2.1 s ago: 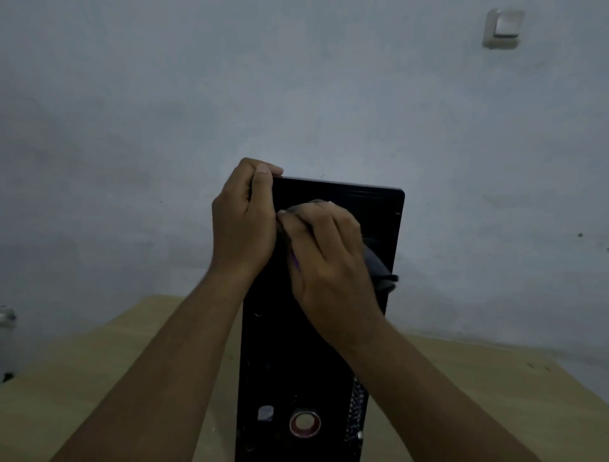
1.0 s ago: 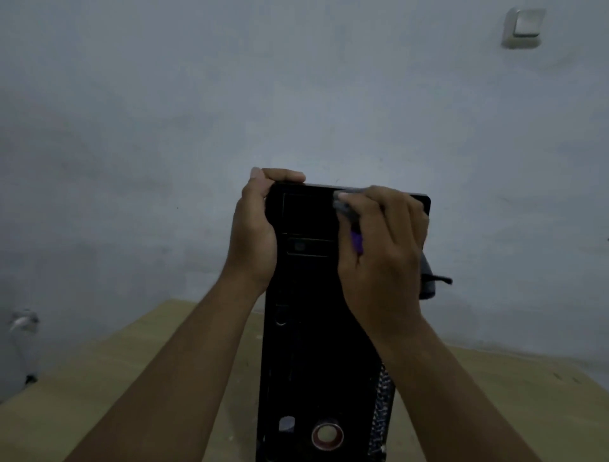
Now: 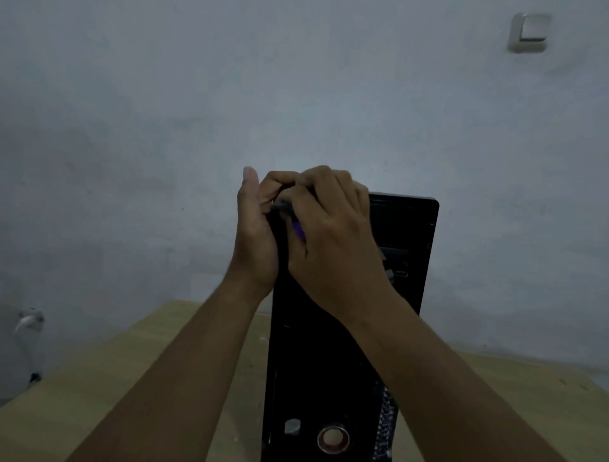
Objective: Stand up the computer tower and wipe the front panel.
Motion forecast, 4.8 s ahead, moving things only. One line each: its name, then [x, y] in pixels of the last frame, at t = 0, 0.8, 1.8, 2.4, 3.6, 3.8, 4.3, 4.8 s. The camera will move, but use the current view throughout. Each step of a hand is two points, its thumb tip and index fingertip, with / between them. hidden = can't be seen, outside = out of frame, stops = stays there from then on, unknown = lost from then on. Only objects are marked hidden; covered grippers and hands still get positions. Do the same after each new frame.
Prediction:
gray cleaning cloth with purple patch: [328, 238] [342, 238] [352, 269] [365, 266] [349, 274] [360, 283] [367, 275] [350, 282]
left hand: [253, 172]/[316, 189] [249, 173]/[309, 183] [243, 171]/[309, 183] [254, 171]/[310, 186] [252, 173]/[307, 185] [271, 173]/[309, 184] [291, 176]/[307, 185] [287, 178]/[309, 185]
right hand: [297, 212]/[291, 201] [301, 202]/[303, 196] [287, 278]/[283, 268] [308, 251]/[311, 237] [304, 251]/[306, 237] [314, 281]/[310, 266] [317, 251]/[318, 239] [313, 250]/[316, 245]

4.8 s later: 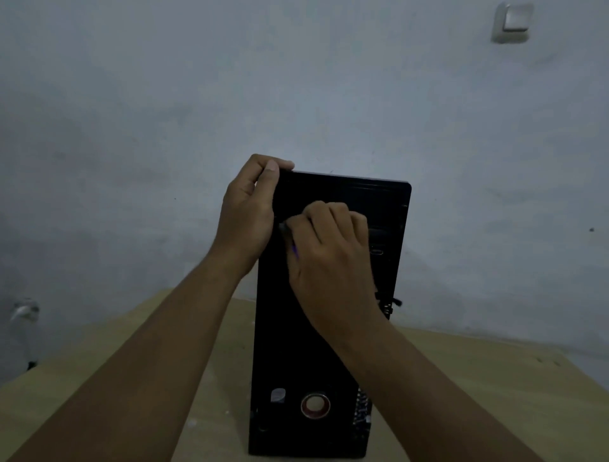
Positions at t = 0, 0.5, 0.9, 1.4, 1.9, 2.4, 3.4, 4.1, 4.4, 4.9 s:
gray cleaning cloth with purple patch: [328, 259] [333, 276] [402, 262] [416, 251] [414, 272] [425, 253] [417, 261] [409, 293] [416, 303] [406, 300]
left hand: [269, 162]/[290, 169] [288, 159]/[287, 179] [381, 168]/[374, 186] [378, 161]/[374, 189] [375, 162]/[376, 188] [376, 163]/[381, 185] [376, 164]/[380, 186] [379, 170]/[381, 189] stops
right hand: [294, 229]/[296, 225] [298, 257]/[301, 252] [400, 233]/[401, 236] [408, 217]/[408, 231] [407, 226]/[409, 241] [413, 203]/[421, 222] [406, 205]/[409, 222] [413, 231]/[417, 250] [403, 261]/[406, 279] [397, 255]/[397, 267]

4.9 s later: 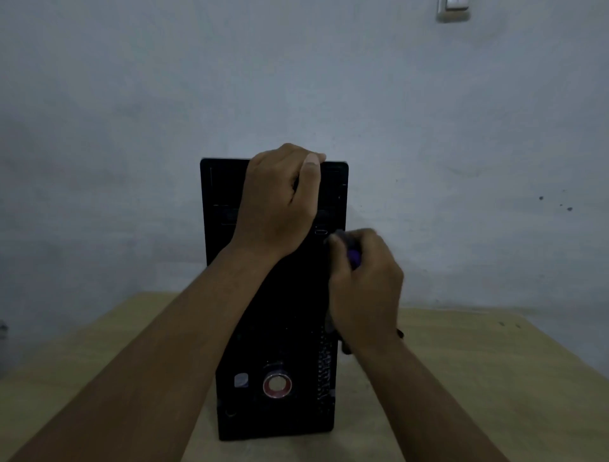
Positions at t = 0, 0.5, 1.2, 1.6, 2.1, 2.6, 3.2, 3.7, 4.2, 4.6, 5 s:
gray cleaning cloth with purple patch: [349, 274] [358, 287] [326, 264] [315, 291] [299, 285] [285, 289] [279, 281] [278, 258] [276, 254] [276, 271] [282, 274]
left hand: [303, 151]/[318, 166] [305, 156]/[319, 168] [276, 198]/[287, 170] [218, 232]/[204, 187] [189, 225]/[196, 193] [192, 220]/[201, 194] [176, 216]/[201, 196] [172, 219]/[202, 198] [173, 224]/[203, 202] [174, 226]/[204, 206] [181, 231]/[200, 205]
right hand: [338, 232]/[339, 244] [340, 243]/[338, 251] [305, 239]/[311, 219] [267, 312]/[242, 294] [252, 296]/[246, 277] [235, 300]/[229, 280] [225, 293]/[221, 277] [234, 257]/[228, 243] [222, 260]/[217, 250] [219, 280]/[218, 269] [231, 273]/[229, 256]

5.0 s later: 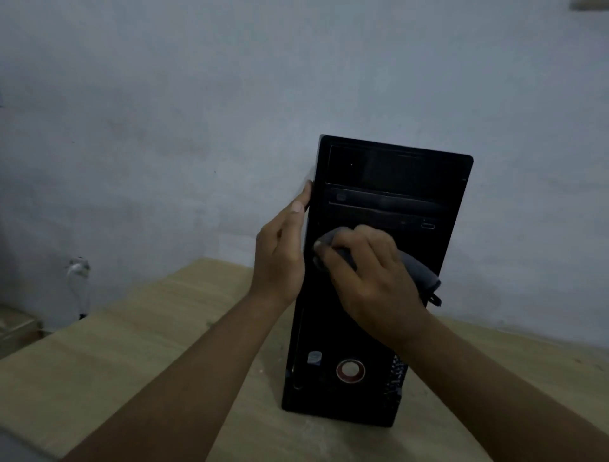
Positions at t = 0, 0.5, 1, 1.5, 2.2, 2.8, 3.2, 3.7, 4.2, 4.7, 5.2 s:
gray cleaning cloth with purple patch: [383, 263] [401, 277] [404, 287] [409, 291] [456, 286] [452, 305] [461, 310] [466, 319] [452, 302] [448, 306] [430, 300]
left hand: [293, 204]/[307, 182] [313, 222]/[305, 188] [316, 223]/[304, 189] [320, 225]/[305, 190] [314, 226]/[302, 194] [314, 227]/[305, 195] stops
right hand: [331, 253]/[330, 236] [371, 266]/[376, 240] [374, 283]/[377, 254] [381, 284]/[379, 259] [464, 237]/[464, 250] [441, 264]/[446, 275] [455, 254]/[455, 268] [439, 281]/[439, 284] [435, 269]/[440, 267] [433, 274]/[435, 268] [408, 269]/[408, 275]

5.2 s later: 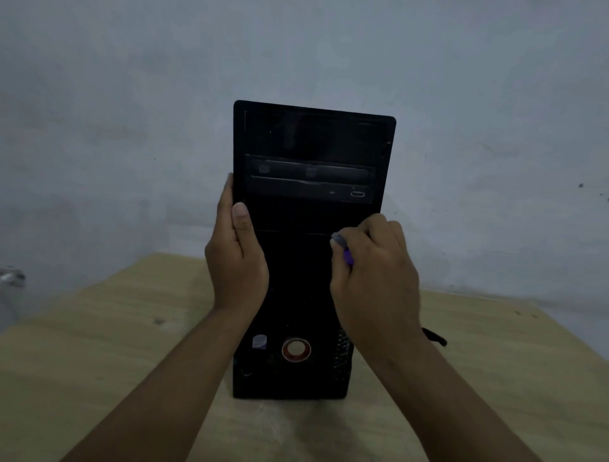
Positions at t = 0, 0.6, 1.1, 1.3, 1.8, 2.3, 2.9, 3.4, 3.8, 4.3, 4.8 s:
gray cleaning cloth with purple patch: [362, 269] [357, 271] [340, 266] [294, 262] [278, 256] [266, 287] [266, 278] [256, 286] [256, 292] [277, 288] [305, 289]
left hand: [236, 205]/[229, 174] [237, 204]/[231, 173] [237, 199]/[234, 170] [236, 201]/[236, 175] [227, 210]/[233, 182] [232, 209]/[233, 182] [233, 210]/[233, 183] [232, 210]/[229, 182] [233, 214]/[232, 185] [233, 234]/[224, 203] [240, 263]/[221, 230]
right hand: [339, 240]/[340, 246] [331, 243]/[329, 248] [320, 236]/[319, 236] [272, 230]/[274, 232] [254, 229]/[259, 221] [245, 268]/[250, 260] [247, 254]/[251, 256] [241, 262]/[246, 259] [242, 274]/[245, 275] [266, 281]/[275, 260] [318, 309]/[304, 276]

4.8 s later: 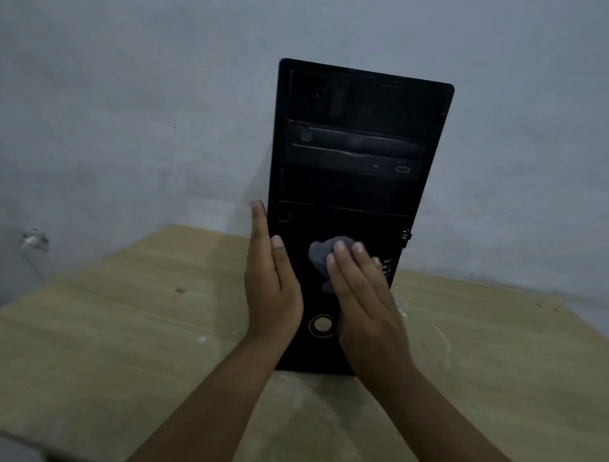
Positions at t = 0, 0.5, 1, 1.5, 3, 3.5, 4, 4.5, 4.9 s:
gray cleaning cloth with purple patch: [338, 267] [317, 265] [313, 285] [315, 281] [348, 296] [372, 311] [374, 300] [374, 303] [386, 297]
left hand: [275, 236]/[255, 201] [265, 237]/[259, 206] [258, 236]/[261, 209] [256, 236]/[263, 208] [278, 255]/[257, 219] [287, 291]/[260, 252] [286, 309]/[263, 268] [285, 313]/[265, 274] [289, 316]/[264, 273]
right hand: [349, 288]/[339, 253] [335, 278]/[314, 245] [317, 302]/[297, 277] [319, 297]/[301, 275] [355, 315]/[339, 273] [367, 330]/[372, 281] [365, 312]/[389, 264] [369, 307]/[396, 263] [377, 288]/[407, 252]

